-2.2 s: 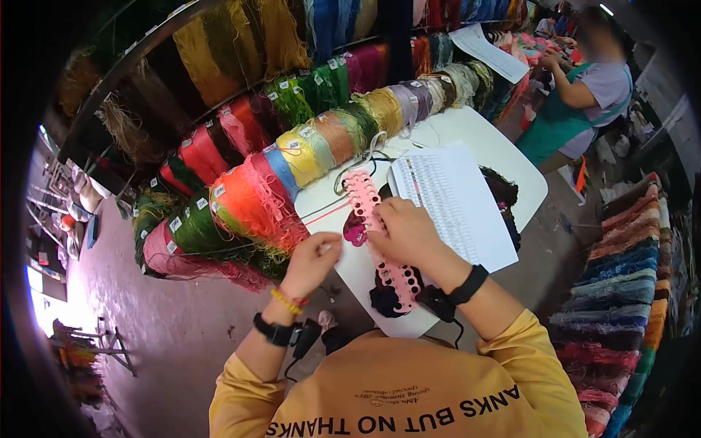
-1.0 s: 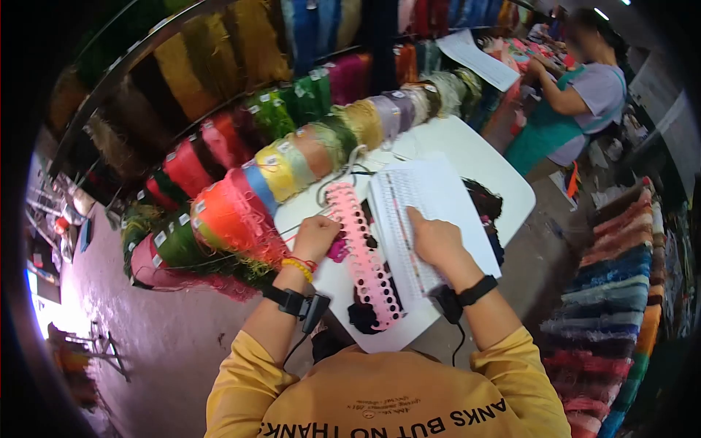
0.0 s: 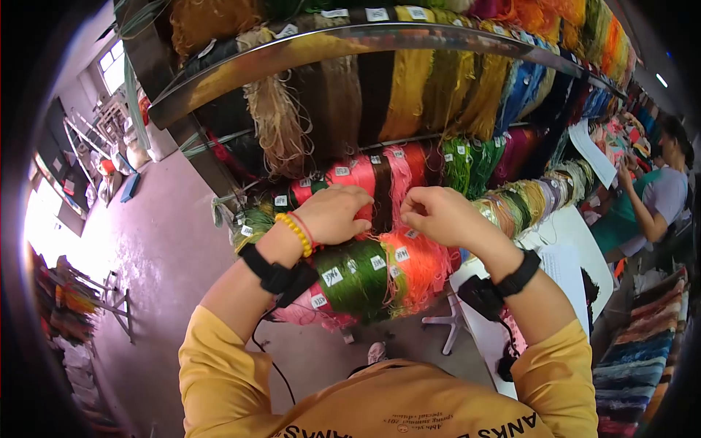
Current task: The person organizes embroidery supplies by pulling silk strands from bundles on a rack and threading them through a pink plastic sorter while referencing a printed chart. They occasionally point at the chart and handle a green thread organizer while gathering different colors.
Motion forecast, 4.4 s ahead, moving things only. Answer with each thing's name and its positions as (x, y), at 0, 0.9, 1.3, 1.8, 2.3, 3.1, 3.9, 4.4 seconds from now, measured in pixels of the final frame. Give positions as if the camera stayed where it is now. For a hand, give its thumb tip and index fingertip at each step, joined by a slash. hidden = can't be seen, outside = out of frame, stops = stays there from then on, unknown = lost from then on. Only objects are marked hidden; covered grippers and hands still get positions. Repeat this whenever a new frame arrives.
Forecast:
pink silk strand: hidden hidden hidden hidden (440, 183) (574, 312) (565, 312) (573, 314)
left hand: (366, 225)/(370, 201) (341, 201)/(350, 168) (341, 203)/(350, 169) (343, 205)/(359, 175) (351, 209)/(370, 177) (505, 292)/(503, 297) (510, 287)/(510, 287) (514, 286)/(519, 287)
right hand: (406, 219)/(411, 215) (371, 176)/(378, 174) (376, 176)/(381, 175) (374, 175)/(380, 174) (525, 196)/(517, 197) (540, 286)/(536, 287) (520, 286)/(521, 284) (523, 302)/(528, 291)

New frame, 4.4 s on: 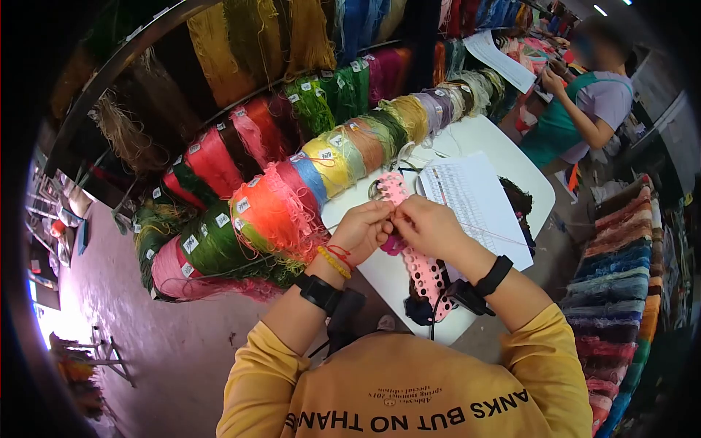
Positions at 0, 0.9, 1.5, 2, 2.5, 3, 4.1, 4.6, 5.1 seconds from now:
pink plastic thread sorter: (415, 252) (407, 249) (414, 256) (420, 253) (424, 247) (436, 247) (423, 247) (423, 253) (429, 255)
pink silk strand: (480, 230) (278, 270) hidden hidden hidden hidden hidden hidden hidden
left hand: (385, 210)/(393, 209) (181, 314)/(178, 309) (382, 237)/(372, 231) (389, 228)/(376, 236) (391, 224)/(388, 225) (400, 226)/(400, 225) (398, 238)/(394, 249) (394, 236)/(398, 239) (390, 234)/(389, 231)
right hand: (398, 226)/(404, 212) (398, 250)/(400, 201) (501, 238)/(497, 224) (484, 264)/(477, 252) (528, 255)/(522, 241) (464, 271)/(456, 250) (429, 251)/(426, 238) (429, 258)/(427, 246) (433, 259)/(430, 249)

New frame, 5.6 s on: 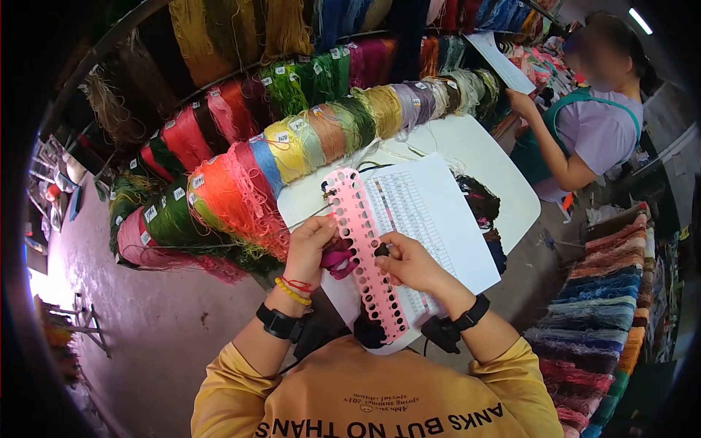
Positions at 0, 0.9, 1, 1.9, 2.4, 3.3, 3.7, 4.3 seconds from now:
pink plastic thread sorter: (366, 254) (376, 258) (378, 258) (343, 249) stops
pink silk strand: hidden (280, 235) (241, 243) hidden hidden hidden hidden hidden
pink silk strand: hidden hidden hidden hidden hidden (151, 157) (169, 216) (196, 238)
left hand: (331, 221)/(337, 225) (183, 243)/(191, 242) (130, 256)/(135, 254) (94, 260)/(98, 262) (112, 282)/(115, 284) (129, 274)/(139, 268) (139, 208)/(173, 198) (175, 243)/(202, 222)
right hand: (378, 263)/(377, 250) (384, 258)/(385, 250) (383, 257)/(384, 250) (196, 236)/(205, 230) (180, 118)/(189, 115) (150, 150)/(153, 154) (172, 220)/(178, 214) (197, 234)/(203, 228)

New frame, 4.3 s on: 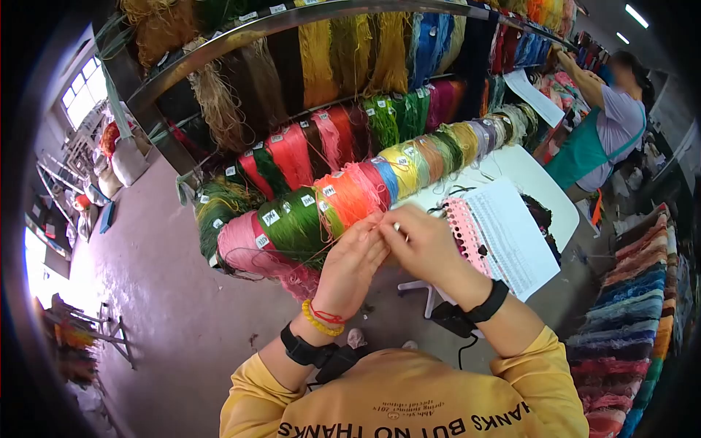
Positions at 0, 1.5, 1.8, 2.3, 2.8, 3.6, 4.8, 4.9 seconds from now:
pink plastic thread sorter: (470, 243) (474, 257) (475, 257) (476, 257) (476, 257) (447, 239) stops
pink silk strand: (382, 228) (517, 258) (516, 259) (515, 257) (498, 253) (398, 275) (413, 270) (413, 270)
left hand: (362, 231)/(380, 217) (449, 232)/(450, 231) (456, 230)/(457, 228) (447, 223)/(450, 225) (430, 221)/(438, 225) (320, 268)/(320, 253) (265, 269)/(278, 252) (265, 269)/(277, 252)
right hand: (390, 223)/(393, 219) (471, 226)/(472, 227) (468, 225)/(470, 225) (469, 230)/(470, 229) (461, 248)/(467, 230) (357, 148)/(362, 147) (323, 132)/(329, 130) (324, 131)/(330, 130)

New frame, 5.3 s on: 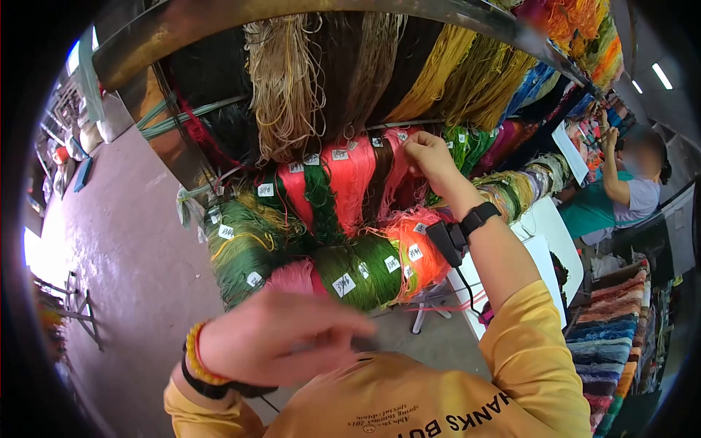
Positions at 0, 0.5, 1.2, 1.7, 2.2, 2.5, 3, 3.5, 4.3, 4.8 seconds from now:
pink plastic thread sorter: (535, 331) (535, 331) (535, 331) (521, 315) (528, 311) (528, 314) (527, 318) (531, 319) (526, 322) (542, 315)
pink silk strand: hidden (419, 154) (527, 279) (554, 324) (557, 321) (557, 321) (554, 323) (558, 330) (515, 316) (455, 313)
left hand: (347, 349)/(366, 323) (394, 154)/(405, 140) (450, 189)/(452, 169) (504, 297)/(502, 301) (518, 294)/(514, 290) (514, 294)/(514, 291) (509, 294)/(507, 295) (524, 304)/(525, 306) (505, 313)/(506, 312) (379, 360)/(378, 354)
right hand: (405, 146)/(406, 154) (418, 168)/(421, 163) (675, 336)/(675, 331) (522, 301)/(519, 302) (522, 295)/(519, 293) (524, 293)/(523, 293) (523, 297)/(521, 295) (525, 301)/(524, 299) (520, 295)/(519, 305) (540, 286)/(538, 297)

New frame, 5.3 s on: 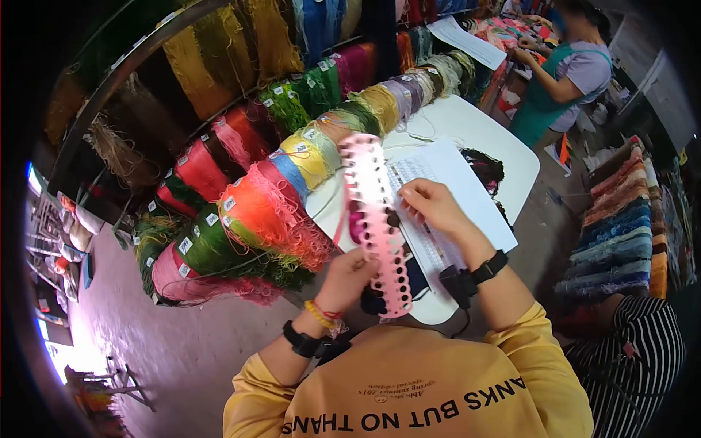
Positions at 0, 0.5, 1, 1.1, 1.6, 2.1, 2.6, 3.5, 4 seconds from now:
pink plastic thread sorter: (378, 224) (274, 202) (349, 215) (359, 206) (389, 212) (393, 213) stops
printed color chart: (451, 208) (404, 230) (407, 232) (423, 213) (452, 207) (453, 210) (443, 211) stops
left hand: (376, 264)/(378, 264) (278, 242)/(286, 234) (347, 244)/(348, 247) (360, 238)/(362, 240) (388, 229)/(382, 237) (390, 230)/(381, 236) (391, 231)/(382, 237) (346, 229)/(344, 220) (214, 232)/(217, 210)
right hand: (405, 199)/(405, 197) (441, 234)/(450, 207) (440, 214)/(446, 213) (462, 205)/(463, 204) (493, 205)/(490, 208) (491, 205)/(490, 205) (502, 215)/(503, 199) (432, 245)/(438, 221) (432, 223)/(436, 198)

